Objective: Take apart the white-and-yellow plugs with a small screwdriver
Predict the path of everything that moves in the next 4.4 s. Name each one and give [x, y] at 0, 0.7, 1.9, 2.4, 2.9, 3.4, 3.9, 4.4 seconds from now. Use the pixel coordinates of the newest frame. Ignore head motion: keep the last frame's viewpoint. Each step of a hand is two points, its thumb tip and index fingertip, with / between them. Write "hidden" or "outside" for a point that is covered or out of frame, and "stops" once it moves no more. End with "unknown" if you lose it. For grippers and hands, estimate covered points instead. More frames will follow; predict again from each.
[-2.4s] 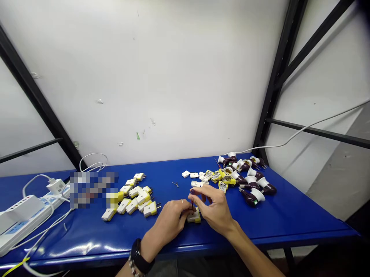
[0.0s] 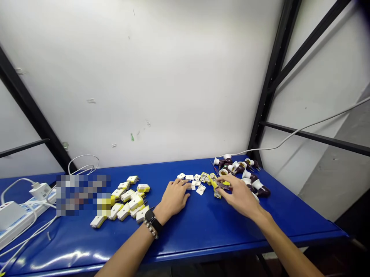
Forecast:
small screwdriver: [225, 187] [198, 224] [198, 222] [199, 221] [199, 221] [207, 213] [223, 205] [208, 199]
white-and-yellow plug: [223, 184] [185, 222] [185, 223] [186, 220] stops
white plug cover: [191, 187] [176, 212] [184, 221] stops
left hand: [188, 193]/[192, 186] [173, 213]/[178, 211] [182, 228]/[186, 224] [180, 224]/[190, 216] [181, 227]/[188, 217] [171, 189]/[173, 192] [175, 196]/[177, 199] [180, 196]/[182, 196]
right hand: [218, 187]/[215, 183] [196, 229]/[186, 212] [198, 225]/[187, 214] [198, 223]/[188, 214] [197, 224]/[188, 212] [201, 210]/[198, 204] [214, 202]/[212, 195] [218, 197]/[212, 196]

